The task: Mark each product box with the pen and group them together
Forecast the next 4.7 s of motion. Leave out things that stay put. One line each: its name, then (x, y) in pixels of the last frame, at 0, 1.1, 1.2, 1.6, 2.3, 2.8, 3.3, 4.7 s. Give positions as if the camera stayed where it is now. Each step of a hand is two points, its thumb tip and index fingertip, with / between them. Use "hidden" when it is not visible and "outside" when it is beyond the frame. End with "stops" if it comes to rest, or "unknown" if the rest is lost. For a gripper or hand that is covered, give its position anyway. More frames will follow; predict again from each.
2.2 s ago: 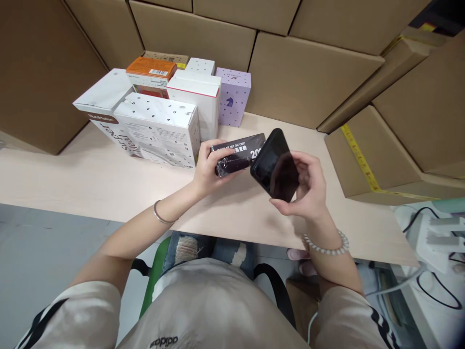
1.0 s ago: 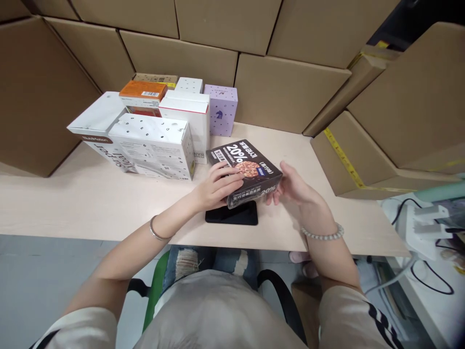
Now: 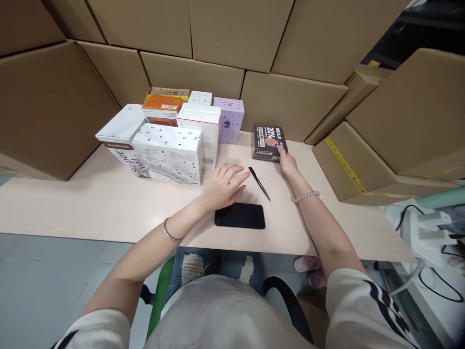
white avocado Super Meal box: (170, 153) (169, 153) (169, 153) (217, 168) (242, 177) (246, 184) (245, 180) (254, 168)
left hand: (243, 185)/(250, 175) (213, 160)/(203, 140) (213, 160)/(202, 141) (209, 173)/(205, 148) (228, 163)/(234, 167) (239, 174)/(240, 167) (235, 171)/(234, 163) (240, 175)/(238, 161)
right hand: (278, 145)/(276, 153) (205, 179)/(209, 152) (204, 178)/(207, 151) (228, 182)/(241, 156) (260, 196)/(262, 190) unknown

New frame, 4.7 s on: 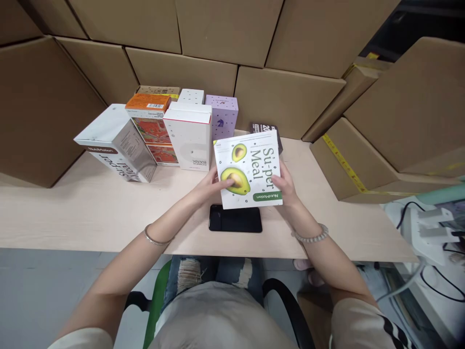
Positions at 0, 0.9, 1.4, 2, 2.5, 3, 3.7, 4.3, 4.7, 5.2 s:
black pen: (247, 186) (247, 186) (247, 186) (247, 186) (247, 186) (267, 180) (319, 164) (313, 162) (281, 201) (265, 199)
white avocado Super Meal box: (248, 170) (241, 163) (246, 173) (246, 179) (244, 166) (247, 173) (244, 173) (243, 176) (248, 171) (248, 172)
left hand: (234, 178)/(232, 162) (221, 168)/(235, 175) (235, 188)/(249, 198) (215, 175)/(230, 164) (229, 192)/(218, 158) (234, 197)/(215, 152) (234, 192)/(235, 172) (233, 192)/(237, 174) (235, 193)/(232, 169) (235, 193)/(232, 169)
right hand: (270, 174)/(264, 154) (268, 191)/(265, 156) (268, 172)/(245, 173) (270, 171)/(269, 159) (280, 163)/(271, 162) (268, 173)/(274, 186) (248, 167)/(265, 174) (249, 175)/(270, 183) (270, 179)/(283, 200) (248, 216)/(256, 205)

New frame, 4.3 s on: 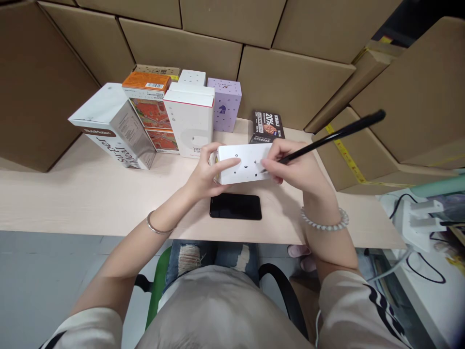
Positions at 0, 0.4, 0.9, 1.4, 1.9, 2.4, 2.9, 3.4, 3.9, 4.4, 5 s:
black smartphone: (235, 207) (235, 207) (235, 207) (238, 210) (296, 202) (312, 169) (255, 220) (236, 205) stops
black pen: (325, 141) (283, 189) (268, 185) stops
white avocado Super Meal box: (246, 163) (250, 160) (252, 160) (251, 161) (244, 160) (240, 162) (249, 158) (250, 156) (251, 158) (265, 167) (277, 151)
left hand: (235, 180)/(240, 161) (236, 181)/(234, 156) (237, 181)/(235, 155) (237, 180)/(235, 154) (235, 179)/(234, 155) (237, 182)/(234, 155) (235, 177)/(232, 150) (234, 178)/(233, 149) (233, 178)/(234, 152) (248, 200)/(257, 194) (242, 183)/(256, 184)
right hand: (254, 160)/(273, 170) (271, 168)/(283, 189) (248, 204)/(255, 194) (249, 221)/(236, 196) (287, 220)/(294, 170) (286, 203)/(320, 138) (263, 235)/(247, 193) (246, 220)/(233, 190) (243, 220)/(232, 193) (309, 188)/(268, 187) (293, 163)/(286, 162)

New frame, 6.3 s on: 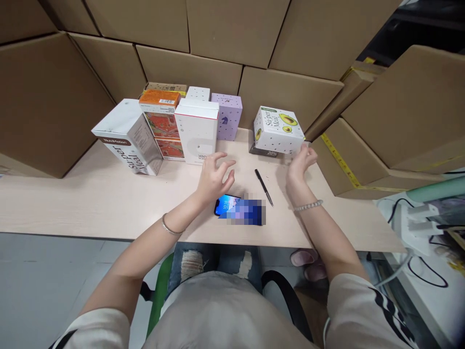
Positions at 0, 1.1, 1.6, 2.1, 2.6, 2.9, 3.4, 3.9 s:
white power bank box: (197, 135) (215, 139) (258, 154) (271, 170) (246, 170) (243, 161) (263, 168) (229, 164)
left hand: (230, 170)/(235, 164) (207, 158)/(193, 144) (230, 169)/(231, 150) (218, 155)/(223, 150) (232, 167)/(236, 156) (233, 166)/(228, 148) (245, 183)/(243, 165) (236, 174)/(230, 155)
right hand: (305, 142)/(298, 143) (212, 153)/(220, 144) (262, 159)/(258, 162) (263, 166)/(269, 160) (258, 168)/(270, 148) (257, 166)/(251, 162) (247, 175)/(251, 170) (252, 175)/(255, 163)

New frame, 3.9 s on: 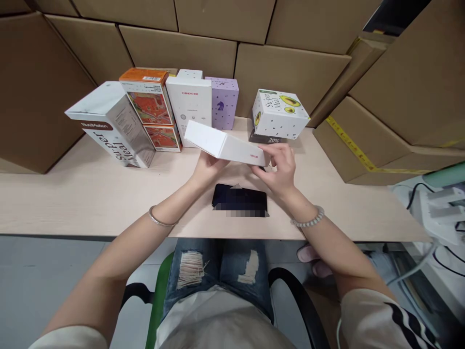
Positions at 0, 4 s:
left hand: (233, 158)/(226, 140) (218, 146)/(226, 153)
right hand: (252, 161)/(255, 147) (254, 211)/(242, 187)

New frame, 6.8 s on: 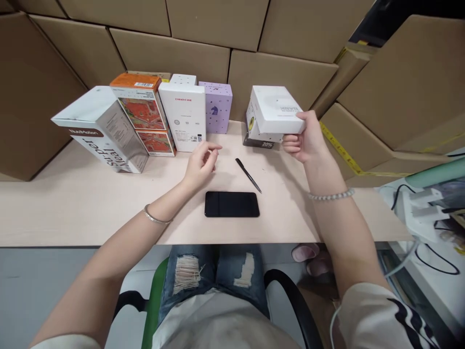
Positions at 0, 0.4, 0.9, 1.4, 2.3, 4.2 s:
white power bank box: (185, 117) (185, 117) (185, 117) (185, 117) (246, 142) (246, 168)
left hand: (217, 150)/(220, 150) (218, 154)/(224, 154) (220, 157)/(225, 157) (227, 165)/(231, 166) (227, 157)/(227, 163) (212, 146)/(222, 158)
right hand: (292, 103)/(289, 125) (301, 105)/(282, 118) (289, 100)/(272, 124) (199, 134)/(207, 116) (258, 143)/(260, 149) (249, 152)/(242, 157)

